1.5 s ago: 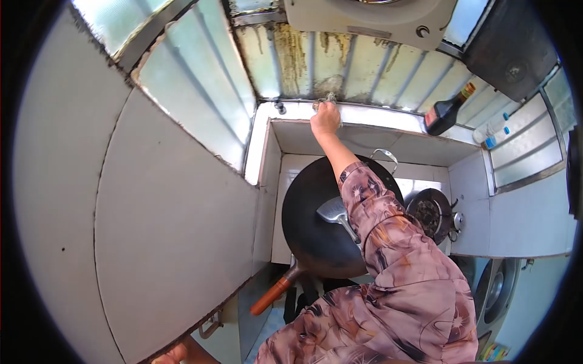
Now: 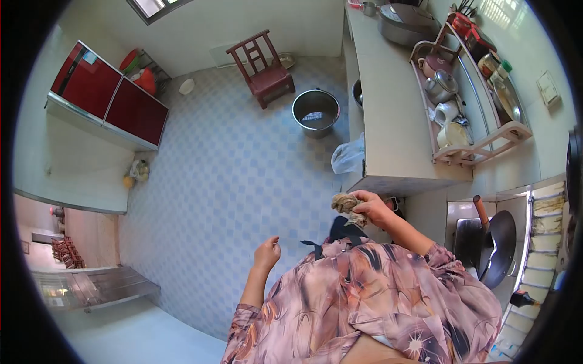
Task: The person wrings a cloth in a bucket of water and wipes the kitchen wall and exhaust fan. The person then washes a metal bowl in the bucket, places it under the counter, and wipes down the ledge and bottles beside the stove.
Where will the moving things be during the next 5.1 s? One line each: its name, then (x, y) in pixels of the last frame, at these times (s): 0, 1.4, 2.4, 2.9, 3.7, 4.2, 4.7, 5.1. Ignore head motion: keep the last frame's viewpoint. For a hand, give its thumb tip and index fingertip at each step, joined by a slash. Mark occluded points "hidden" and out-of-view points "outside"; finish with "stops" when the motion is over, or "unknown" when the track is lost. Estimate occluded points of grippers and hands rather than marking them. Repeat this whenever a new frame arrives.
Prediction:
small grey cloth: (347, 207) (294, 95) (318, 126) (319, 128) (310, 107) (314, 117) (309, 101) (317, 109)
left hand: (277, 244)/(279, 238) (222, 98)/(222, 102) (309, 104)/(312, 105) (315, 110)/(317, 113) stops
right hand: (356, 209)/(348, 199) (293, 97)/(299, 94) (314, 121)/(319, 123) (312, 122)/(314, 125) (315, 104)/(315, 107) (312, 123)/(313, 125) (305, 96)/(309, 96) (313, 103)/(316, 105)

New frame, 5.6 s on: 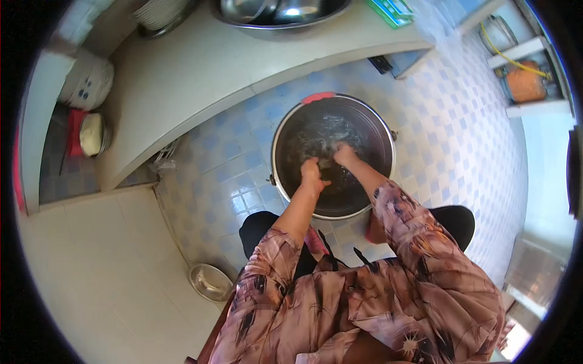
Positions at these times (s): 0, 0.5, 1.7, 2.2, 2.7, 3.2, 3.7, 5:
small grey cloth: (329, 151) hidden (338, 186) (360, 182) (380, 155) (350, 161) (338, 175) (302, 164)
wide stainless steel bowl: (210, 282) (210, 282) (163, 218) (298, 197) (333, 175) (329, 154) (329, 158) (338, 155)
left hand: (319, 158)/(320, 157) (183, 208)/(172, 203) (171, 245)/(163, 229) (269, 215)/(268, 192) (327, 192)/(329, 191) (327, 184)/(323, 154) (308, 166)/(298, 151) (317, 175)/(319, 167)
right hand: (334, 153)/(335, 146) (335, 179)/(336, 175) (341, 191)/(345, 182) (368, 167)/(364, 166) (382, 143)/(382, 139) (321, 161)/(321, 154) (334, 168)/(332, 166) (317, 170)/(308, 166)

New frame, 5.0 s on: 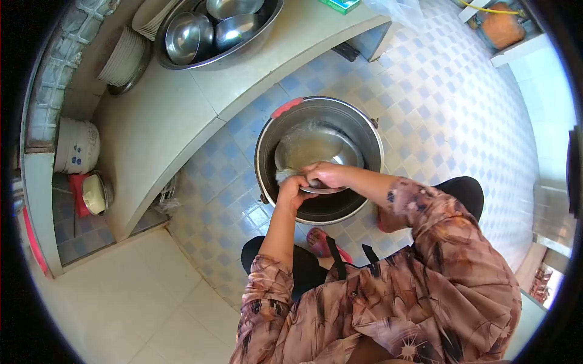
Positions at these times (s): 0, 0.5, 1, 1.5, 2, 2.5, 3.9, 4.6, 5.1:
small grey cloth: (290, 175) (300, 154) (319, 147) (336, 142) (345, 154) (364, 160) hidden hidden hidden
wide stainless steel bowl: (319, 159) (314, 166) (317, 161) (322, 159) (325, 154) (298, 172) (343, 204) (342, 202) (366, 241)
left hand: (306, 182)/(308, 173) (305, 188)/(287, 166) (296, 167)/(287, 161) (303, 175)/(290, 156) (291, 183)/(287, 159) (285, 219)/(275, 207) (351, 266)/(302, 243) (349, 263)/(303, 242) (327, 247)/(318, 217)
right hand: (306, 177)/(297, 175) (308, 150)/(302, 138) (303, 185)/(306, 181) (322, 158)/(324, 151) (333, 176)/(329, 167) (365, 160)/(359, 150) (355, 156)/(369, 124) (354, 141)/(359, 116) (331, 193)/(321, 194)

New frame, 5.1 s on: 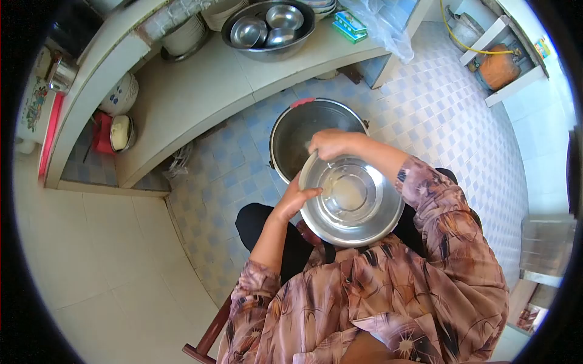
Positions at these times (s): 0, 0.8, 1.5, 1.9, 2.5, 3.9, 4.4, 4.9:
wide stainless steel bowl: (351, 195) (342, 180) (341, 177) (341, 176) (340, 191) (325, 153) (320, 149) (288, 140)
left hand: (318, 189)/(314, 170) (317, 201)/(316, 188) (315, 197)/(314, 186) (316, 198)/(314, 185) (312, 199)/(313, 182) (300, 186)/(302, 169) (297, 183)/(296, 167) (282, 175)/(258, 156)
right hand: (326, 152)/(319, 153) (321, 176)/(319, 172) (317, 172)/(316, 169) (318, 173)/(319, 169) (318, 157)/(313, 152) (304, 146)/(292, 143) (308, 172)/(299, 165) (333, 141)/(330, 137)

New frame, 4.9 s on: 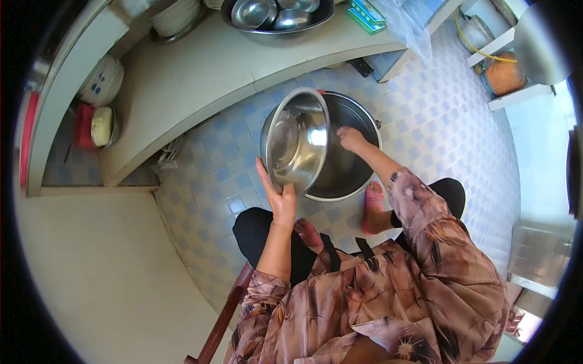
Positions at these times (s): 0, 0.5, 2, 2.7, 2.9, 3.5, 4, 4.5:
small grey cloth: hidden hidden (328, 113) (332, 147) (333, 156) (335, 179) stops
wide stainless steel bowl: (296, 142) (293, 137) (318, 144) (334, 148) (359, 171) (287, 126) (287, 128) (239, 111)
left hand: (288, 183)/(260, 160) (285, 181)/(259, 159) (301, 179)/(289, 163) (308, 184)/(312, 158) (321, 192)/(341, 174) (276, 178)/(264, 163) (266, 177)/(256, 163) (242, 182)/(219, 166)
right hand: (341, 141)/(337, 135) (328, 175)/(327, 168) (333, 106)/(333, 98) (306, 170)/(301, 160) (327, 167)/(319, 163) (346, 183)/(344, 180) (343, 188)/(343, 181) (345, 190)/(347, 186)

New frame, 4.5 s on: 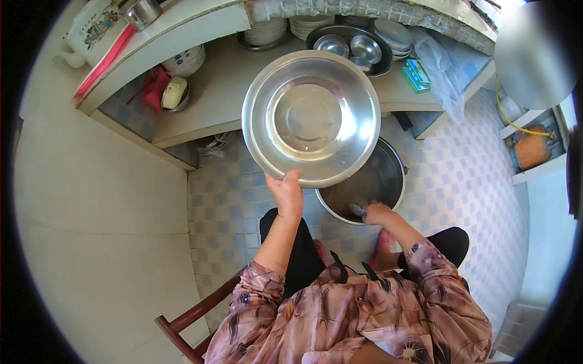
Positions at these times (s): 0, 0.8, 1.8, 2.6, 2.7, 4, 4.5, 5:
wide stainless steel bowl: (311, 119) hidden (349, 144) (332, 167) (328, 175) (330, 177) stops
right hand: (365, 217)/(368, 215) (352, 173)/(360, 166) (343, 171)/(347, 167) (327, 192)/(330, 189) (327, 201)/(329, 197) (326, 197)/(329, 195) (328, 192)/(332, 191) (341, 161)/(336, 175)

